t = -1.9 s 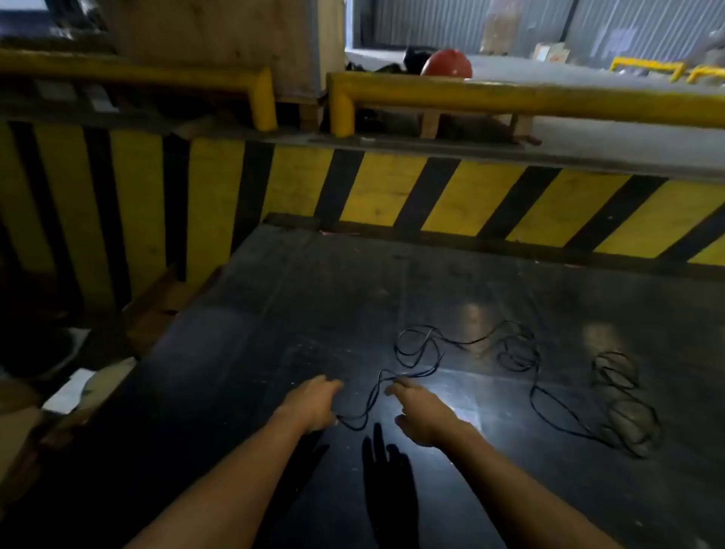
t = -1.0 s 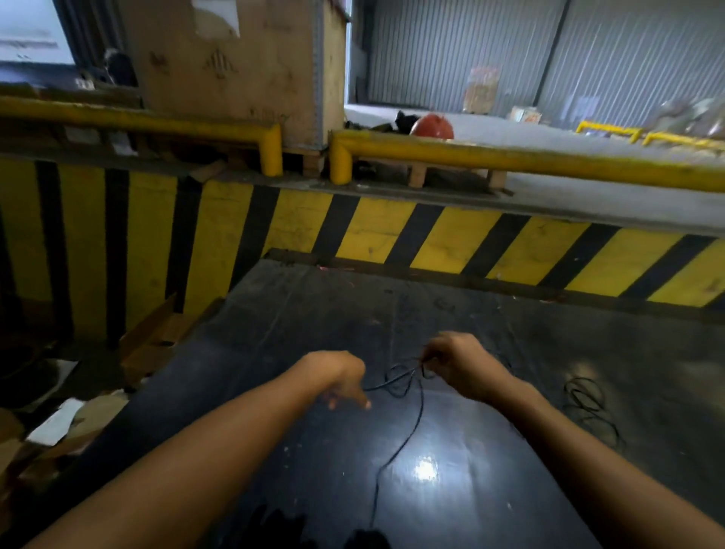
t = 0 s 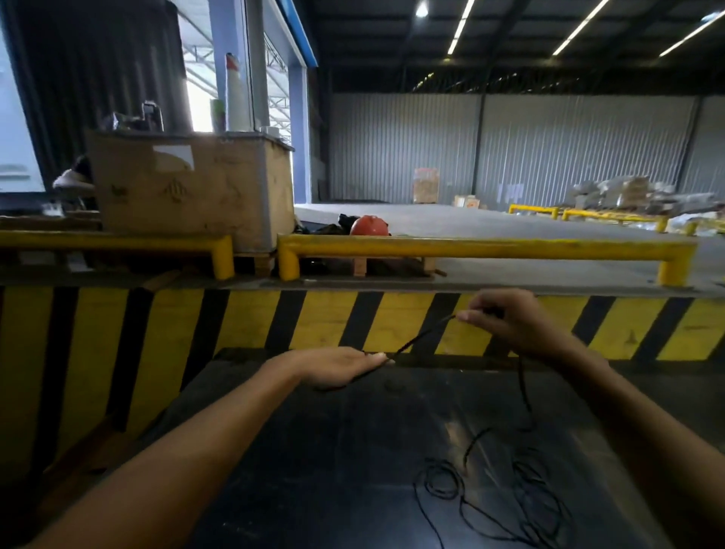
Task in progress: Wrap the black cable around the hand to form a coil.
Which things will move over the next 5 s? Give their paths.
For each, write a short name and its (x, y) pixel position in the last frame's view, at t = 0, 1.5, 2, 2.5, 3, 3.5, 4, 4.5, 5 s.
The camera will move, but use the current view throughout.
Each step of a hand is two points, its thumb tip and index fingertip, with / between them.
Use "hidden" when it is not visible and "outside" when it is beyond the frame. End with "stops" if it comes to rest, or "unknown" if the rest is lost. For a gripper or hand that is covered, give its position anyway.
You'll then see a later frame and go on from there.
black cable: (510, 441) (385, 393) (407, 376) (410, 371) (427, 325) (400, 378) (433, 285) (425, 383) (400, 285)
left hand: (387, 352)/(396, 369) (385, 275)/(403, 266) (422, 325)/(458, 333) (396, 340)/(399, 343) (425, 263)/(470, 263) (428, 355)/(433, 364) (430, 236)/(458, 223) (458, 340)/(480, 361) (405, 237)/(429, 225)
right hand: (460, 314)/(462, 318) (386, 407)/(405, 425) (450, 315)/(449, 323) (452, 372)/(463, 382) (434, 370)/(418, 393) (469, 352)/(473, 356) (413, 381)/(420, 395) (467, 311)/(475, 311) (413, 380)/(422, 400)

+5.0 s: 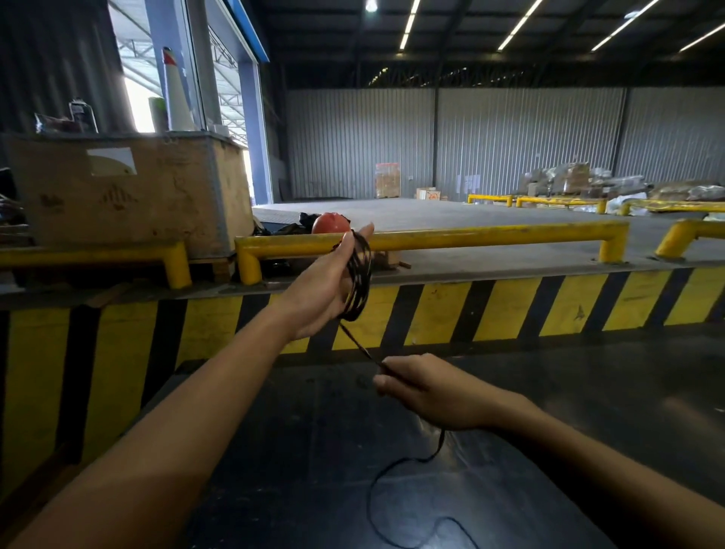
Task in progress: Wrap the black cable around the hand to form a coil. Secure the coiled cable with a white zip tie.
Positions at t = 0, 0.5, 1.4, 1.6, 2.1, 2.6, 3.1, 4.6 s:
black cable: (357, 281) (385, 367) (385, 352) (383, 276) (346, 390) (370, 338) (392, 393) outside
left hand: (353, 233)/(377, 219) (410, 328)/(437, 336) (396, 307)/(435, 312) (365, 226)/(405, 216) (385, 357)/(403, 378) (379, 292)/(407, 287) (403, 329)/(420, 387) outside
right hand: (371, 376)/(381, 395) (421, 300)/(421, 311) (427, 307)/(421, 324) (371, 363)/(373, 385) (436, 318)/(429, 319) (369, 408)/(366, 403) (414, 331)/(406, 348) outside

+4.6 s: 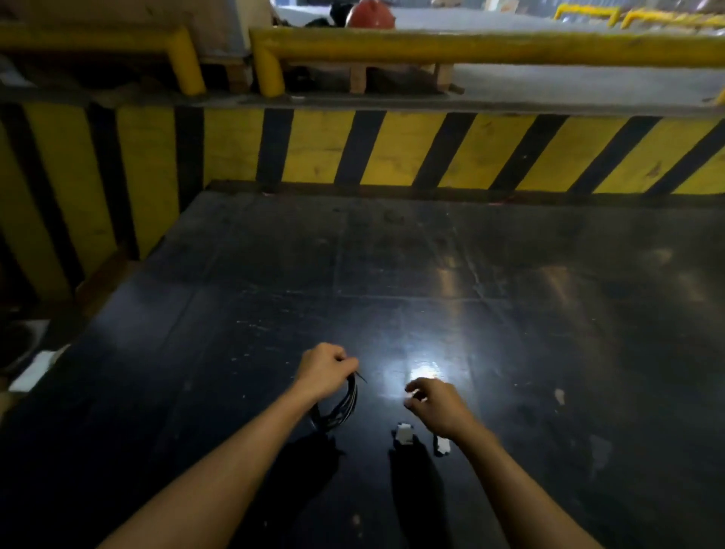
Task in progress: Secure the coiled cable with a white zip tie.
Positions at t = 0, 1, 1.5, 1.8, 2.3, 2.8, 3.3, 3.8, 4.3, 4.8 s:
black cable: (336, 405) (363, 347) (398, 309) (406, 295) (416, 299) (417, 266) (425, 271) (424, 268) (423, 274) (433, 280)
black and white cable tie: (404, 434) (416, 279) (458, 247) (466, 237) (503, 213) (480, 216) (470, 206) (455, 194) (448, 202) (460, 227)
left hand: (351, 363)/(342, 375) (394, 305)/(410, 293) (437, 255)/(442, 263) (450, 240)/(451, 253) (456, 243)/(460, 255) (437, 199)/(442, 209) (441, 207)/(452, 208) (427, 200)/(434, 203) (429, 203)/(438, 211) (440, 216)/(449, 234)
right hand: (404, 398)/(405, 390) (413, 277)/(411, 278) (451, 247)/(451, 243) (465, 243)/(456, 237) (517, 193)/(501, 201) (477, 205)/(470, 206) (467, 195)/(457, 203) (434, 257)/(443, 222) (432, 245)/(436, 230) (443, 241)/(444, 240)

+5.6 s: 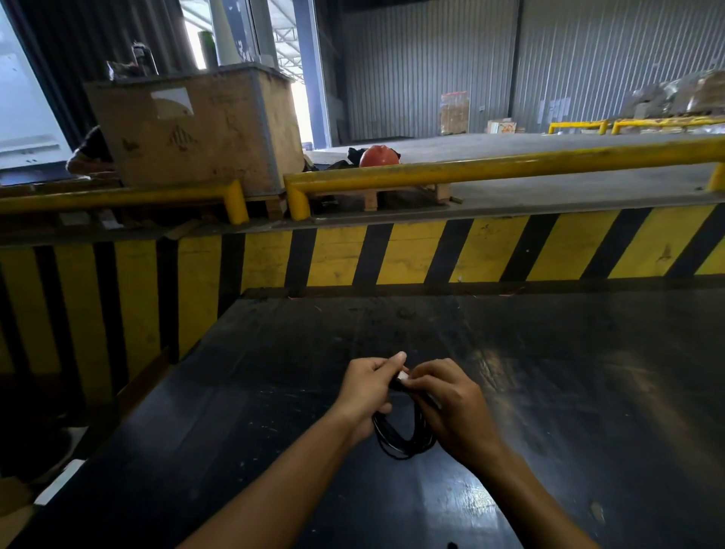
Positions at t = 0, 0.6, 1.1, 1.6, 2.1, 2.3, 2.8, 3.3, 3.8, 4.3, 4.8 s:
black cable: (403, 419) (404, 435) (410, 450) (367, 522) (363, 507) (367, 457) (386, 400) (381, 375) (401, 370) (399, 348) (403, 342)
black and white cable tie: (402, 376) (409, 398) (433, 428) (389, 513) (381, 483) (378, 428) (388, 365) (379, 344) (402, 338) (402, 319) (395, 310)
black and white cable tie: hidden outside outside outside (441, 537) (418, 484) (418, 414) (425, 393) (431, 397) (449, 365) (448, 349)
left hand: (404, 353)/(412, 375) (415, 367)/(419, 390) (401, 444)/(404, 430) (365, 506)/(365, 493) (371, 478)/(363, 486) (372, 440)/(363, 454) (398, 403)/(402, 407) (393, 387)/(388, 384) (417, 376)/(422, 377) (404, 347)/(411, 357) (404, 352)/(415, 358)
right hand: (407, 387)/(403, 381) (414, 393)/(399, 409) (432, 428)/(414, 440) outside (435, 535)/(447, 540) (415, 482)/(412, 478) (412, 407)/(417, 412) (421, 383)/(422, 392) (422, 383)/(424, 391) (446, 359)/(444, 363) (426, 351)/(425, 361)

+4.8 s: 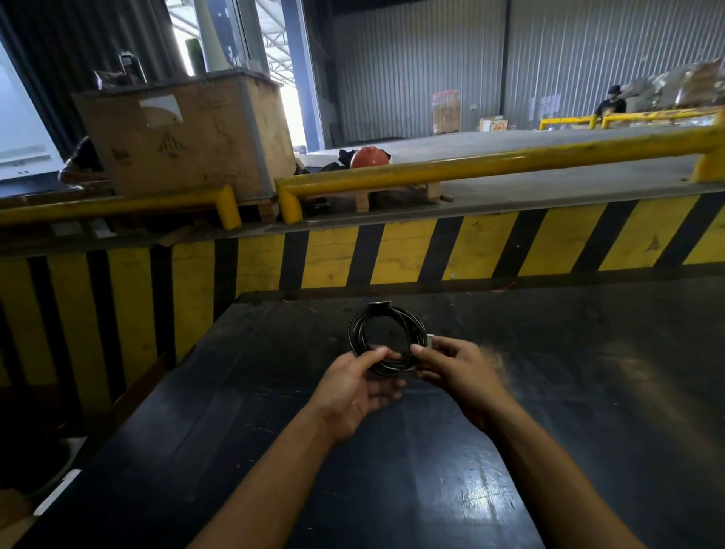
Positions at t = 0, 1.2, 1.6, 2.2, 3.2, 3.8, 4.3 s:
black cable: (387, 337) (393, 364) (395, 365) (402, 374) (393, 391) (422, 471) (424, 477)
black and white cable tie: (428, 342) (417, 351) (417, 354) (422, 374) (410, 398) hidden hidden
left hand: (388, 348)/(400, 353) (398, 358)/(396, 355) (403, 360)/(402, 348) (408, 383)/(421, 362) (400, 401)/(405, 369) (405, 455)/(404, 451) (407, 459)/(405, 454)
right hand: (411, 346)/(410, 355) (415, 355)/(410, 357) (415, 362)/(411, 351) (422, 374)/(425, 358) (410, 389)/(412, 394) (432, 459)/(442, 459) (431, 456)/(440, 456)

